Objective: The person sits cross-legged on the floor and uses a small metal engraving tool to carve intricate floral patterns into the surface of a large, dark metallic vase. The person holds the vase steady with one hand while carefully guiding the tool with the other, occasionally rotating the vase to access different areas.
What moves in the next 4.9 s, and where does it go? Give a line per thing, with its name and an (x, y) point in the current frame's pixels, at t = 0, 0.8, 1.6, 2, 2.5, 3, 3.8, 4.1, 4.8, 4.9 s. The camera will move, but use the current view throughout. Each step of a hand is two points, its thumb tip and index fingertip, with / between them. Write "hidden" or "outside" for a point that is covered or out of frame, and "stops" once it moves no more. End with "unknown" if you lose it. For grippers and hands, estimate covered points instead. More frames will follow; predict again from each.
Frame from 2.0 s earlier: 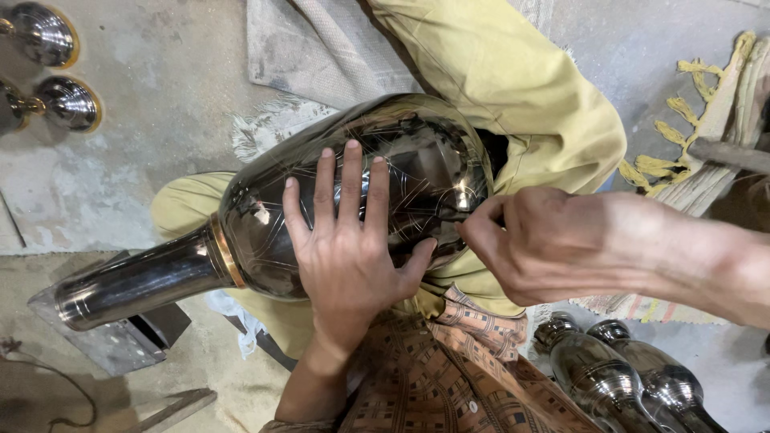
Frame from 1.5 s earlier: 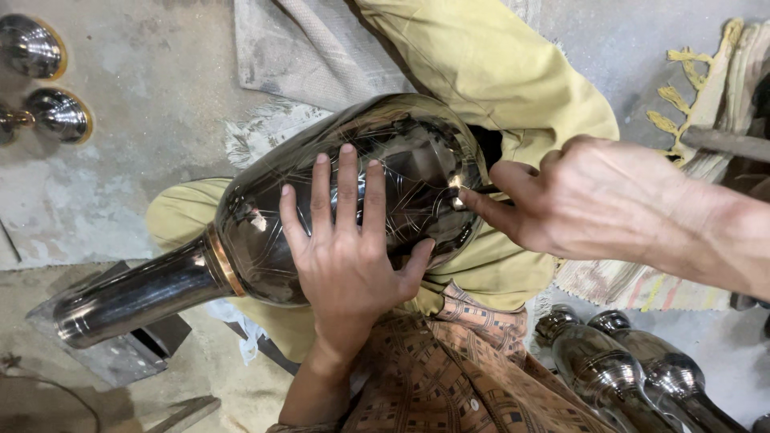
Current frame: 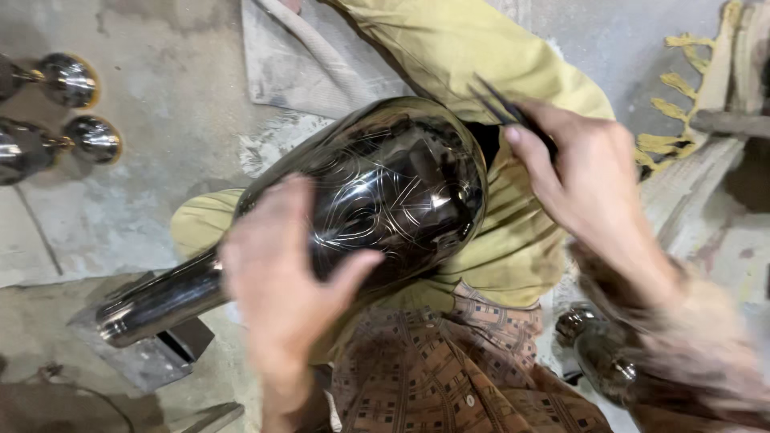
large dark metallic vase: (343, 210) (351, 226) (316, 214) (325, 213) (327, 214) (316, 217) (308, 204) stops
black two-pronged metal engraving compass: (515, 117) (474, 145) (468, 210) (461, 209) (478, 240) (494, 234) (482, 214) (478, 214) stops
left hand: (369, 255)/(296, 190) (124, 346)/(132, 321) (25, 342)/(60, 307) (139, 277)/(112, 268) (421, 244)/(360, 173) (428, 228)/(348, 160) (427, 206)/(346, 152) stops
right hand: (508, 130)/(507, 104) (486, 162)/(478, 146) (463, 221)/(467, 192) (458, 223)/(463, 192) (493, 254)/(481, 236) (481, 248)/(510, 201) (482, 230)/(486, 201) (484, 234)/(485, 203) (482, 234)/(477, 203) (482, 234)/(477, 202)

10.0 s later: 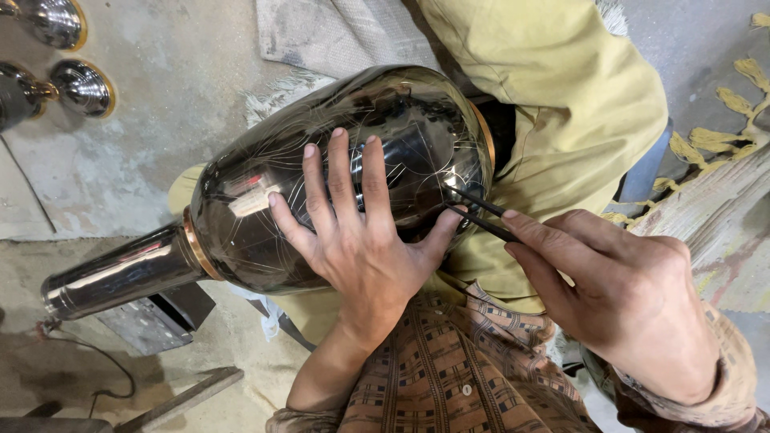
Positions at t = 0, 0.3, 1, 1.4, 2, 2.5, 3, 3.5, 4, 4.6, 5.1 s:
black two-pronged metal engraving compass: (502, 224) (500, 224) (497, 222) (496, 220) (496, 215) (480, 202) (490, 208) (493, 220) (493, 222) (491, 219) (478, 203)
right hand: (521, 256)/(512, 211) (520, 254)/(513, 213) (519, 259)/(506, 214) (522, 257)/(510, 213) (514, 250)/(514, 218) (510, 229)/(493, 185) (501, 234)/(508, 194) (501, 252)/(512, 211) (508, 257)/(508, 210) (505, 251)/(506, 210) (509, 227)/(493, 188)

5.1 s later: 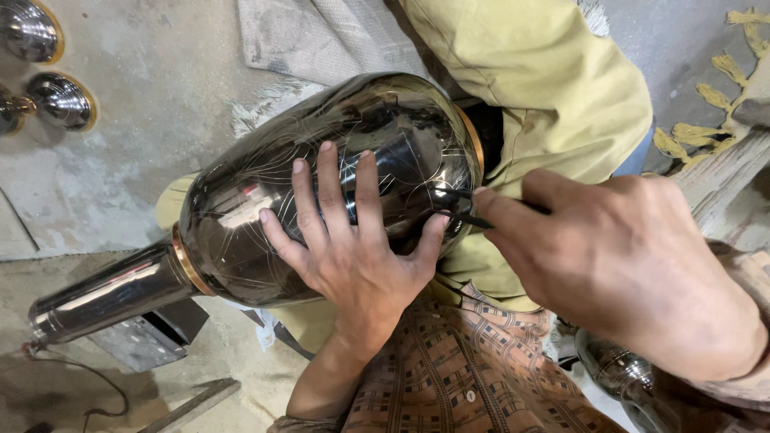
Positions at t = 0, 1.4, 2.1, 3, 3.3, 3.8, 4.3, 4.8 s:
large dark metallic vase: (313, 201) (307, 210) (306, 210) (307, 213) (305, 214) (315, 215) (333, 222) (343, 228)
black two-pronged metal engraving compass: (469, 210) (424, 201) (432, 202) (491, 222) (492, 232) (493, 236) (502, 233) (480, 113)
left hand: (438, 211)/(363, 154) (425, 213)/(362, 159) (430, 211)/(365, 156) (426, 210)/(366, 154) (425, 209)/(367, 154) (433, 210)/(369, 154) (448, 223)/(377, 161) (130, 275)/(63, 285)
right hand: (500, 233)/(482, 196) (473, 221)/(503, 195) (484, 215)/(443, 200) (527, 250)/(469, 196) (512, 258)/(475, 202) (505, 269)/(477, 205) (514, 257)/(487, 206) (494, 130)/(488, 114)

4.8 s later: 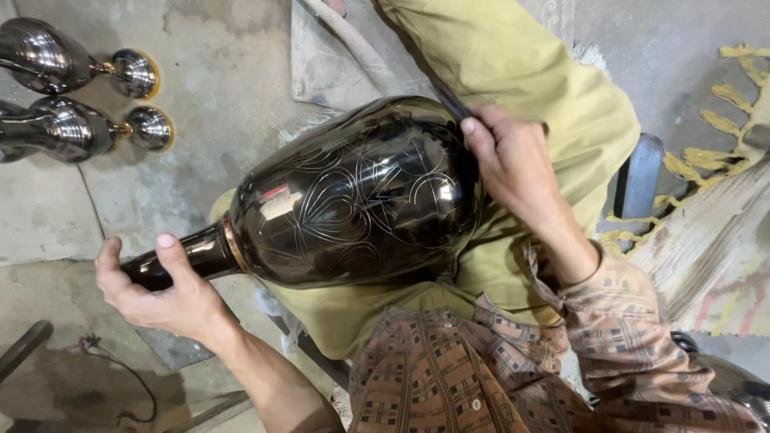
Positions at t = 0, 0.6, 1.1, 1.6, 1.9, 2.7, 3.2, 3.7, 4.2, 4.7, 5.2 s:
large dark metallic vase: (339, 202) (343, 193) (334, 193) (333, 189) (331, 188) (334, 187) (339, 184) (339, 183) (347, 188) (346, 209) (346, 206)
black two-pronged metal engraving compass: (455, 106) (500, 202) (484, 246) (480, 242) (476, 238) (476, 238) (475, 235) (475, 235) (535, 211) (470, 117) (516, 208)
left hand: (165, 233)/(114, 241) (306, 194)/(245, 171) (443, 224)/(378, 171) (438, 215)/(380, 166) (438, 216)/(380, 165) (439, 215)/(381, 164) (442, 211)/(380, 160) (442, 211)/(383, 161) (293, 221)/(218, 204) (139, 268)/(129, 258) (138, 303)/(113, 265)
right hand: (467, 118)/(463, 108) (508, 216)/(501, 198) (479, 265)/(497, 228) (478, 261)/(485, 226) (477, 258)/(482, 225) (479, 259)/(481, 227) (483, 257)/(483, 227) (483, 258)/(483, 228) (511, 227)/(535, 178) (462, 137)/(467, 105) (508, 223)/(507, 188)

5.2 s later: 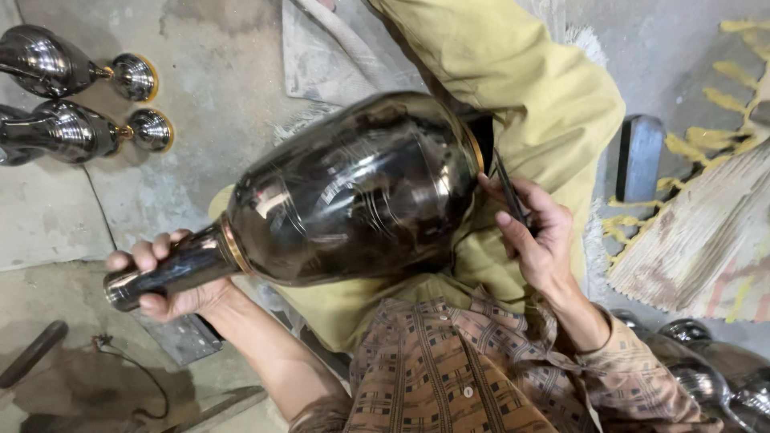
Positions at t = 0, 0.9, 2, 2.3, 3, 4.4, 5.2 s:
large dark metallic vase: (337, 200) (330, 200) (320, 178) stops
black two-pronged metal engraving compass: (510, 197) (502, 218) (503, 203) (510, 208) (484, 196) (469, 195) (470, 195)
left hand: (142, 297)/(117, 262) (396, 216)/(330, 166) (439, 190)/(354, 136) (441, 193)/(355, 139) stops
right hand: (502, 213)/(501, 178) (487, 234)/(500, 192) (498, 216)/(503, 184) (504, 220)/(515, 189) (496, 216)/(495, 179) (494, 219)/(483, 186) (495, 220)/(481, 188)

